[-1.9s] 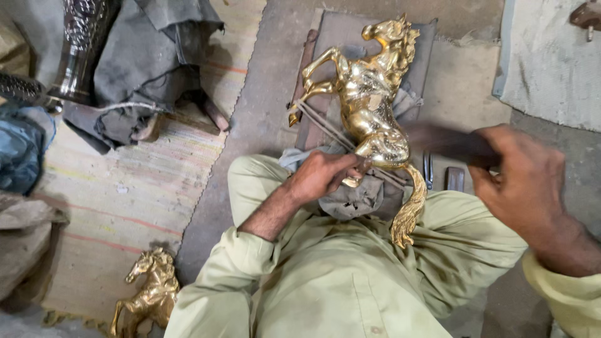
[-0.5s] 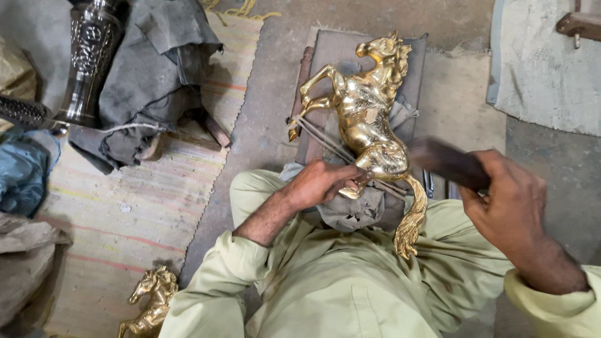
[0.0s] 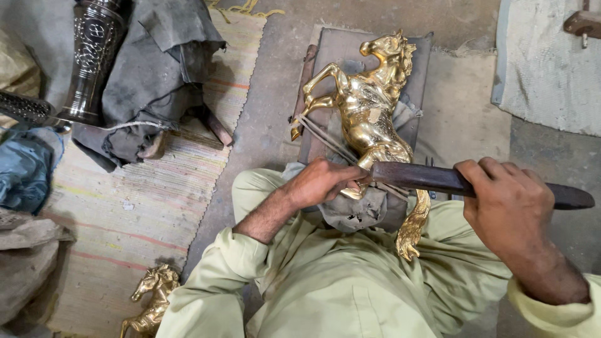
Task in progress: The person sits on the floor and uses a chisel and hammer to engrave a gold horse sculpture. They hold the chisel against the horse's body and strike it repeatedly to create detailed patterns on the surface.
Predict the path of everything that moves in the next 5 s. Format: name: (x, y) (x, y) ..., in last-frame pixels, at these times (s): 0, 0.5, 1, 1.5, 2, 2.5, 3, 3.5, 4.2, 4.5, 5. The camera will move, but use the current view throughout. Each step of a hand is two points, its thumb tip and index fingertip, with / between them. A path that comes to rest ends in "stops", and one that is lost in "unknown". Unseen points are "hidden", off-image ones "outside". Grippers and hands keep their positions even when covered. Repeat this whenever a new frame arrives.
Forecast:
dark wooden mallet stick: (481, 184) (476, 185) (465, 184) (464, 178) (463, 190) (461, 191) (452, 191) (469, 191) (466, 192) (460, 193) (456, 197)
small chisel: (364, 177) (367, 178) (365, 183) (368, 181) (363, 185) (363, 187) (365, 190) (365, 191) (362, 187) (357, 187) (355, 182)
left hand: (336, 192)/(364, 175) (334, 190)/(362, 173) (340, 188)/(362, 174) (333, 191)/(364, 175) (334, 194)/(364, 178) (330, 195)/(361, 179) (330, 195)/(364, 181) (330, 192)/(361, 182) (326, 191)/(361, 178) (331, 192)/(358, 180) (327, 188)/(352, 177)
right hand: (471, 195)/(464, 171) (467, 199)/(463, 175) (458, 190)/(460, 169) (457, 189)/(467, 169) (455, 201)/(452, 179) (456, 195)/(455, 179) (450, 196)/(454, 179) (450, 196)/(466, 177) (459, 200)/(468, 183) (448, 198)/(456, 182) (447, 205)/(442, 182)

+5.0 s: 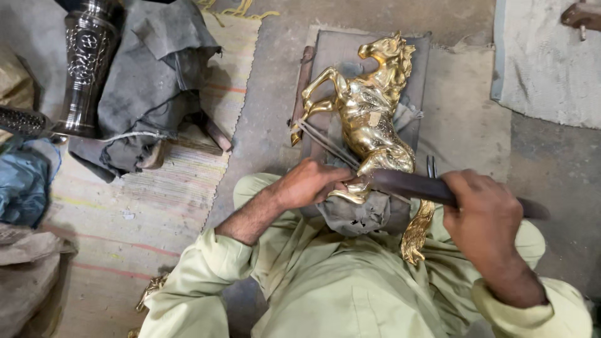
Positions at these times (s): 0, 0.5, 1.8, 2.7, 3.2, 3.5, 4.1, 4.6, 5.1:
dark wooden mallet stick: (457, 194) (452, 190) (441, 188) (458, 184) (440, 186) (447, 190) (433, 188) (443, 189) (435, 178)
small chisel: (355, 181) (353, 179) (354, 180) (351, 181) (351, 181) (352, 181) (331, 147) (353, 178) (350, 177)
left hand: (327, 188)/(352, 176) (328, 190)/(350, 176) (326, 194)/(348, 177) (339, 190)/(345, 179) (325, 193)/(346, 178) (324, 191)/(348, 177) (332, 173)/(335, 157) (327, 192)/(349, 178) (330, 189)/(353, 169)
right hand: (448, 202)/(443, 180) (444, 200)/(443, 178) (435, 198)/(440, 172) (441, 190)/(452, 169) (437, 199)/(439, 173) (440, 199)/(440, 174) (419, 210)/(420, 191) (436, 199)/(441, 174) (435, 190)/(440, 166)

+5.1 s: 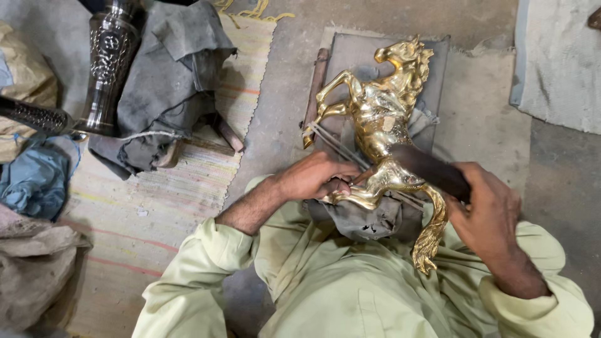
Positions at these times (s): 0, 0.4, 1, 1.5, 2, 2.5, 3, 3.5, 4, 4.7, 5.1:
dark wooden mallet stick: (449, 179) (461, 190) (471, 195) (463, 197) (483, 213) (516, 186) (531, 189) (527, 180) (545, 194) (532, 192) (530, 191)
small chisel: (361, 177) (362, 178) (343, 165) (339, 145) (432, 152) (436, 163) (436, 167) (440, 165) (436, 164) stops
left hand: (341, 188)/(364, 168) (341, 190)/(364, 176) (345, 179)/(352, 164) (348, 171)/(346, 154) (430, 172)/(429, 151) (426, 177)/(425, 161) (419, 180)/(429, 164) (427, 180)/(435, 162) (424, 180)/(428, 163) (420, 183)/(431, 166) (418, 181)/(426, 165)
right hand: (449, 192)/(455, 168) (450, 203)/(450, 174) (459, 208)/(454, 182) (445, 223)/(452, 210) (468, 215)/(459, 201) (504, 193)/(521, 172) (521, 197)/(532, 170) (523, 193)/(536, 176) (530, 200)/(540, 178) (521, 200)/(527, 182) (521, 197)/(530, 179)

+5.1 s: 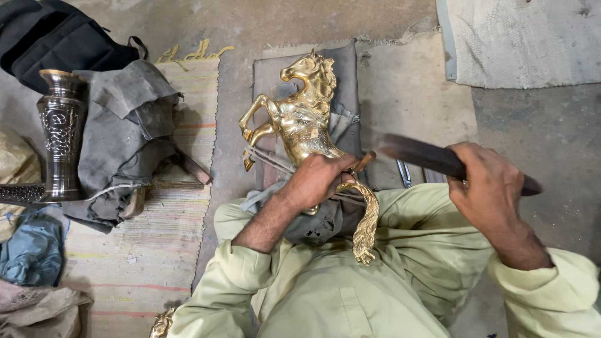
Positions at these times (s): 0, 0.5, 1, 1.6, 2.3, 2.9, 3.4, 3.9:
dark wooden mallet stick: (457, 164) (461, 168) (463, 172) (464, 171) (456, 163) (458, 172) (446, 172) (436, 160)
small chisel: (363, 162) (365, 166) (362, 170) (361, 171) (353, 174) (343, 183) (341, 182) (340, 177)
left hand: (352, 179)/(356, 162) (350, 180)/(356, 167) (351, 180)/(361, 165) (347, 184)/(355, 170) (330, 185)/(350, 173) (327, 186)/(341, 180) (326, 187)/(339, 176) (321, 186)/(338, 171)
right hand: (453, 172)/(453, 154) (452, 174)/(453, 160) (458, 178)/(455, 162) (457, 178)/(454, 160) (446, 172)/(456, 157) (454, 174)/(438, 161) (445, 170)/(442, 163) (439, 167)/(440, 151)

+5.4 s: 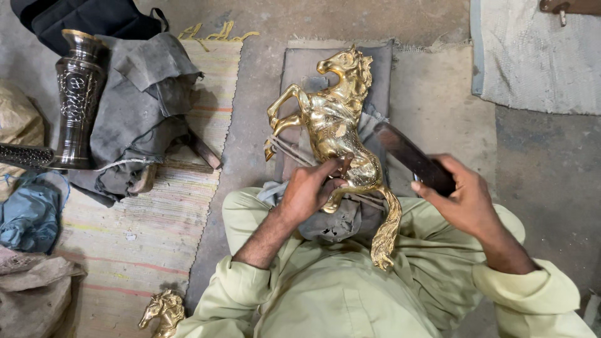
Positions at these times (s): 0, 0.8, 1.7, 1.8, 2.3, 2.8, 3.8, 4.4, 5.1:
dark wooden mallet stick: (420, 162) (434, 148) (435, 144) (428, 141) (416, 132) (427, 141) (435, 151) (420, 173) (437, 166)
small chisel: (343, 168) (341, 173) (339, 169) (337, 166) (336, 166) (335, 168) (335, 184) (330, 179) (347, 182)
left hand: (345, 184)/(342, 165) (340, 188)/(338, 174) (342, 186)/(339, 167) (339, 186)/(335, 166) (339, 186)/(334, 170) (335, 189)/(333, 170) (321, 193)/(334, 178) (331, 191)/(336, 171) (329, 196)/(346, 175)
right hand: (413, 185)/(421, 162) (433, 157)/(432, 140) (433, 154)/(423, 135) (429, 150)/(424, 135) (426, 149)/(426, 131) (427, 154)/(414, 134) (436, 160)/(419, 141) (413, 204)/(414, 188) (434, 176)/(440, 154)

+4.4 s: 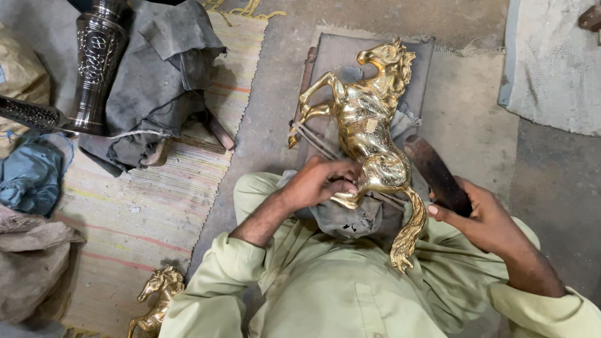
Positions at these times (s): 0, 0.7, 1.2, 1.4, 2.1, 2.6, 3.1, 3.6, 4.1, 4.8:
dark wooden mallet stick: (441, 180) (467, 176) (474, 192) (480, 199) (464, 207) (464, 194) (465, 200) (463, 203) (460, 205) (450, 201)
small chisel: (351, 176) (367, 181) (371, 186) (374, 188) (344, 152) (371, 180) (370, 186) (370, 189) (370, 189) (366, 185)
left hand: (351, 188)/(359, 168) (346, 192)/(369, 173) (351, 194)/(371, 180) (351, 195)/(372, 184) (348, 175)/(350, 157) (349, 193)/(369, 176) (350, 191)/(366, 183) (349, 195)/(362, 186) (349, 195)/(367, 185) (344, 197)/(364, 183)
right hand: (430, 210)/(432, 194) (461, 185)/(472, 165) (469, 197)/(471, 179) (472, 205)/(472, 184) (454, 217)/(459, 196) (446, 198)/(465, 187) (461, 206)/(465, 186) (458, 211)/(460, 191) (456, 213)/(459, 193) (452, 213)/(456, 192)

